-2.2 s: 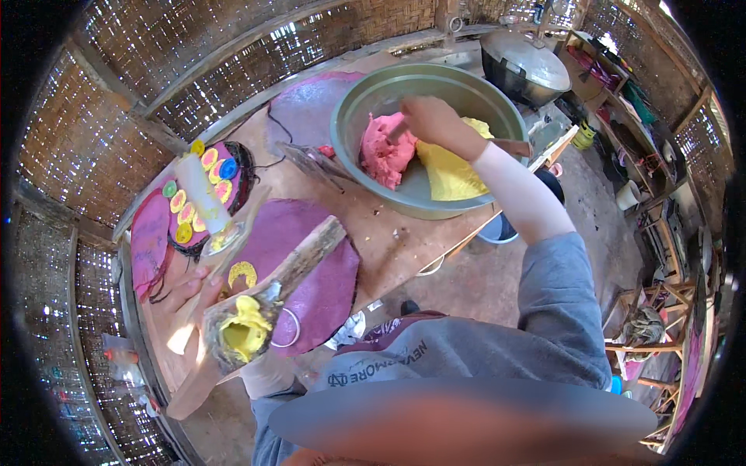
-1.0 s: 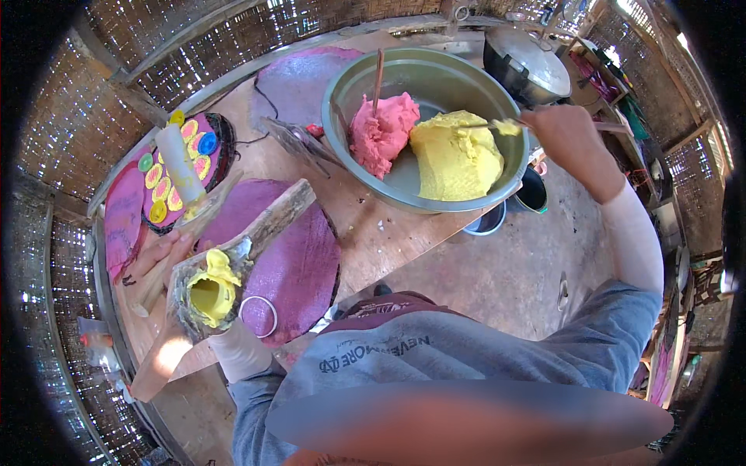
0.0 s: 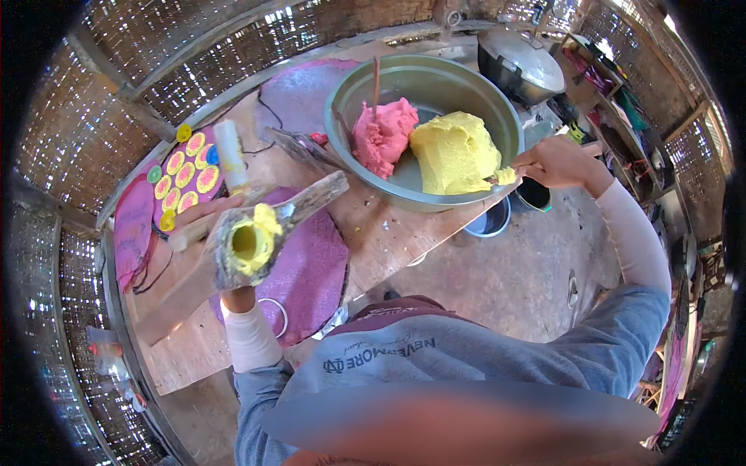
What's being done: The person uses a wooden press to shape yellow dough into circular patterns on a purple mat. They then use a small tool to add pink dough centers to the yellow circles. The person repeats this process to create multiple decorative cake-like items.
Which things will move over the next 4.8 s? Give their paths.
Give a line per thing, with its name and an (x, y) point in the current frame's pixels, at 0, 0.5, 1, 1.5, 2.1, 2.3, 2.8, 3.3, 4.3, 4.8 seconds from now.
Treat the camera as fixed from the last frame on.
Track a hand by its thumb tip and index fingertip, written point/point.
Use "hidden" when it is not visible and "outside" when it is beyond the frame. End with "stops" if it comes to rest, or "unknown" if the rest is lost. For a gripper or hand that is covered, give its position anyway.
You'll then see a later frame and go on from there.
brass press barrel with wooden handles: (246, 243) (275, 199) (211, 195) (213, 174) (165, 280) (175, 247) (220, 306) (269, 322) (237, 326) (240, 332)
white plunger with pale wooden handle: (235, 186) (224, 165) (175, 177) (192, 159) (261, 262) (273, 293) (274, 257) (264, 312) (229, 295) (237, 309)
wooden-handled spatula for yellow dough: (513, 174) (346, 165) (326, 183) (364, 213) (503, 146) stops
left hand: (255, 214)/(240, 199) (279, 191)/(260, 177) (215, 190)/(200, 175) (224, 178)/(206, 172) (186, 283)/(157, 245) (197, 243)/(180, 208) (250, 301)/(221, 285) (287, 327)/(268, 317) (153, 335)/(151, 299) (168, 331)/(174, 329)
right hand: (528, 172)/(517, 164) (362, 167)/(354, 153) (353, 203)/(341, 178) (398, 221)/(392, 204) (395, 166)/(385, 159) (314, 250)/(255, 275) (268, 276)/(258, 189) (270, 343)/(238, 266) (257, 272)/(285, 285) (266, 291)/(302, 295)

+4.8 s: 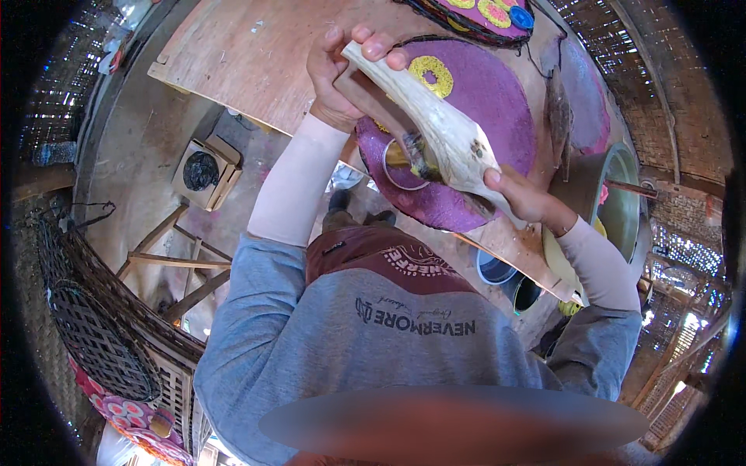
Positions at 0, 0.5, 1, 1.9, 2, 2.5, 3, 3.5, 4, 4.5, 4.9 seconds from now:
brass press barrel with wooden handles: (413, 151) (435, 158) (409, 165) (383, 94) (383, 95) (401, 93) (508, 118) (455, 115) (469, 121) (440, 116) (469, 96)
white plunger with pale wooden handle: (452, 140) (471, 143) (440, 143) (402, 42) (401, 44) (426, 46) (553, 124) (486, 109) (499, 112) (471, 114) (503, 84)
white ring mould: (407, 164) (407, 164) (407, 164) (405, 157) (405, 160) (436, 128) (450, 128) stops
left hand: (329, 29)/(351, 41) (351, 43)/(361, 55) (316, 44)/(340, 52) (417, 104)/(402, 55) (414, 107)/(399, 57) (431, 106)/(418, 58) outside outside/(413, 12) (421, 9)/(416, 28) (393, 13)/(393, 30) (480, 94)/(491, 63)
right hand: (487, 168)/(466, 193) (499, 172)/(499, 198) (470, 173)/(478, 204) (407, 189)/(422, 132) (408, 189)/(421, 134) (447, 135)/(468, 103) (557, 167)/(516, 169) (496, 138)/(494, 172) (511, 142)/(521, 171) (490, 141)/(504, 176) (542, 118)/(511, 140)

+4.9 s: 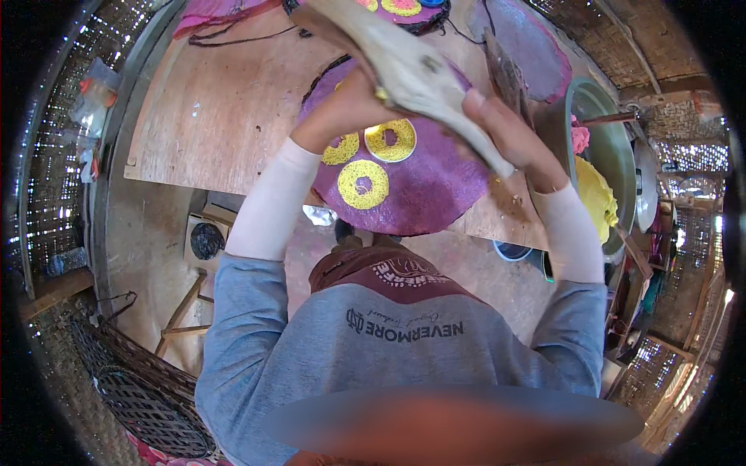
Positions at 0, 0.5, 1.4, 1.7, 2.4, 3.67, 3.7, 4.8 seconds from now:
brass press barrel with wooden handles: (390, 103) (288, 111) (298, 146) (344, 161) (462, 208) (459, 152) (464, 153) (551, 136)
white plunger with pale wooden handle: (416, 76) (277, 73) (310, 100) (443, 181) (589, 178) (517, 41) (518, 45) (574, 89)
white ring mould: (390, 137) (389, 137) (412, 202) stops
left hand: (401, 95)/(398, 61) (314, 102)/(304, 82) (347, 117)/(332, 91) (462, 174)/(490, 155) (459, 177)/(464, 164) (493, 85)/(475, 62) (494, 91)/(478, 68) (557, 108)/(552, 101)
right hand: (465, 93)/(449, 127) (399, 164)/(395, 101) (470, 186)/(497, 137) (606, 89)/(550, 69) (569, 184)/(604, 111) (636, 249)/(633, 246) (632, 244)/(629, 240) (639, 265)/(637, 253)

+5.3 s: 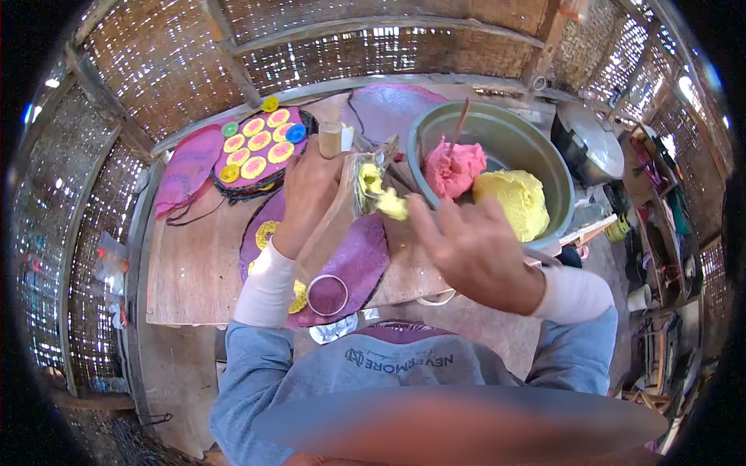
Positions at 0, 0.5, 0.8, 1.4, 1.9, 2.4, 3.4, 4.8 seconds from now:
brass press barrel with wooden handles: (364, 184) (331, 155) (266, 164) (289, 182) (307, 252) (349, 288) (344, 195) (252, 281)
white plunger with pale wooden handle: (331, 146) (317, 118) (334, 167) (360, 245) (400, 216) (369, 263) (395, 185) (255, 252)
wooden-handled spatula for yellow dough: (402, 210) (414, 205) (536, 201) (552, 210) stops
left hand: (348, 167)/(349, 157) (313, 138)/(316, 137) (303, 174)/(285, 147) (290, 184)/(312, 165) (329, 259)/(316, 238) (368, 303)/(351, 278) (311, 321)/(319, 324) (174, 262)/(182, 239)
right hand: (444, 228)/(433, 203) (435, 223)/(432, 202) (543, 208)/(546, 205) (404, 217)/(325, 238) (398, 230)/(397, 178) (368, 308)/(366, 225) (397, 251)/(364, 226) (289, 244)/(304, 261)

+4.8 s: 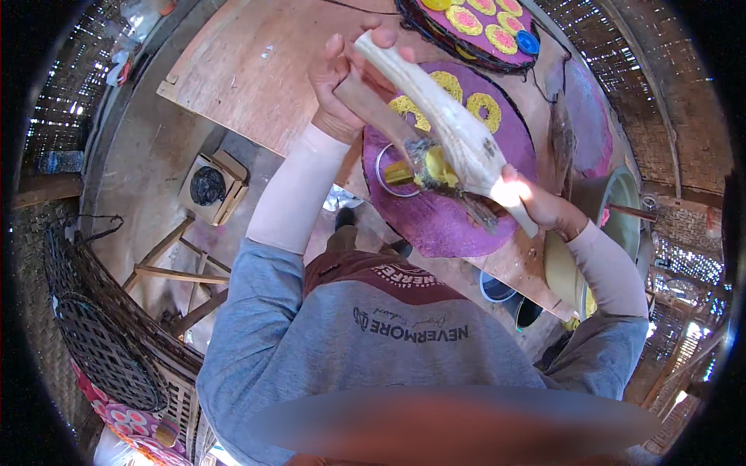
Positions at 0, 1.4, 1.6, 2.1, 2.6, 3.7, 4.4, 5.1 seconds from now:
brass press barrel with wooden handles: (425, 165) (419, 170) (459, 151) (356, 117) (366, 115) (467, 192) (472, 193) (467, 166)
white plunger with pale wooden handle: (466, 142) (451, 147) (510, 143) (387, 64) (383, 63) (498, 185) (500, 186) (505, 178)
white ring mould: (402, 170) (402, 170) (402, 170) (388, 158) (438, 174) (452, 192) stops
left hand: (314, 38)/(367, 19) (307, 52)/(368, 40) (402, 142)/(448, 77) (403, 121)/(390, 80) (402, 126)/(391, 91) (408, 61)/(435, 81) (422, 84)/(426, 103) (414, 67)/(455, 74)
right hand: (498, 167)/(468, 177) (492, 180)/(487, 203) (534, 182)/(505, 198) (392, 196)/(425, 143) (433, 208)/(469, 159) (516, 198)/(491, 227) (520, 204)/(519, 235) (524, 199)/(524, 230)

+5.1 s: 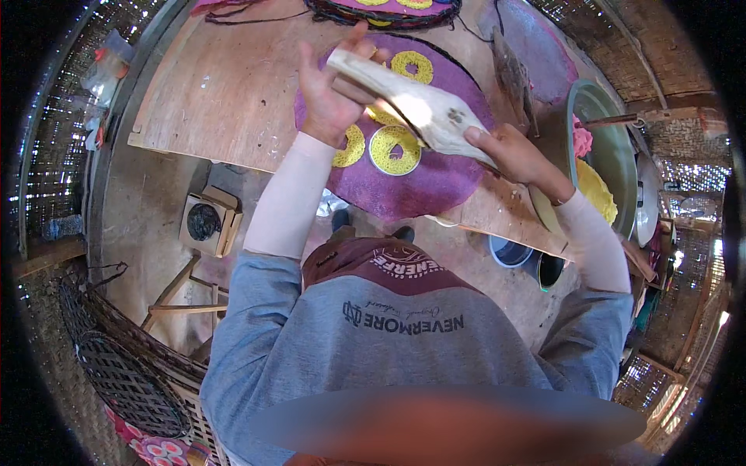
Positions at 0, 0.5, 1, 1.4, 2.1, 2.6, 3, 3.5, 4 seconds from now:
brass press barrel with wooden handles: (394, 119) (349, 113) (325, 114) (303, 103) (286, 108) (280, 111) (269, 122) (211, 177) (220, 194)
white plunger with pale wooden handle: (438, 118) (382, 80) (335, 75) (304, 66) (284, 74) (277, 79) (268, 88) (182, 146) (191, 173)
white ring mould: (395, 150) (395, 150) (393, 150) (373, 198) (367, 194) stops
round purple mat: (394, 123) (394, 123) (394, 123) (394, 123) (394, 123) (394, 123) (394, 123) (388, 120) (396, 144)
left hand: (316, 49)/(353, 41) (402, 121)/(389, 80) (366, 114)/(351, 89) (340, 108)/(334, 90) (322, 112)/(316, 96) (309, 117)/(305, 100) (304, 125)/(296, 103) (237, 148)/(221, 135) (240, 170)/(225, 161)
right hand: (466, 132)/(487, 169) (415, 164)/(417, 125) (391, 178)/(408, 128) (369, 228)/(391, 170) (368, 229)/(375, 205) (360, 220)/(366, 214) (391, 199)/(402, 184) (464, 81)/(473, 74) (485, 120)/(486, 122)

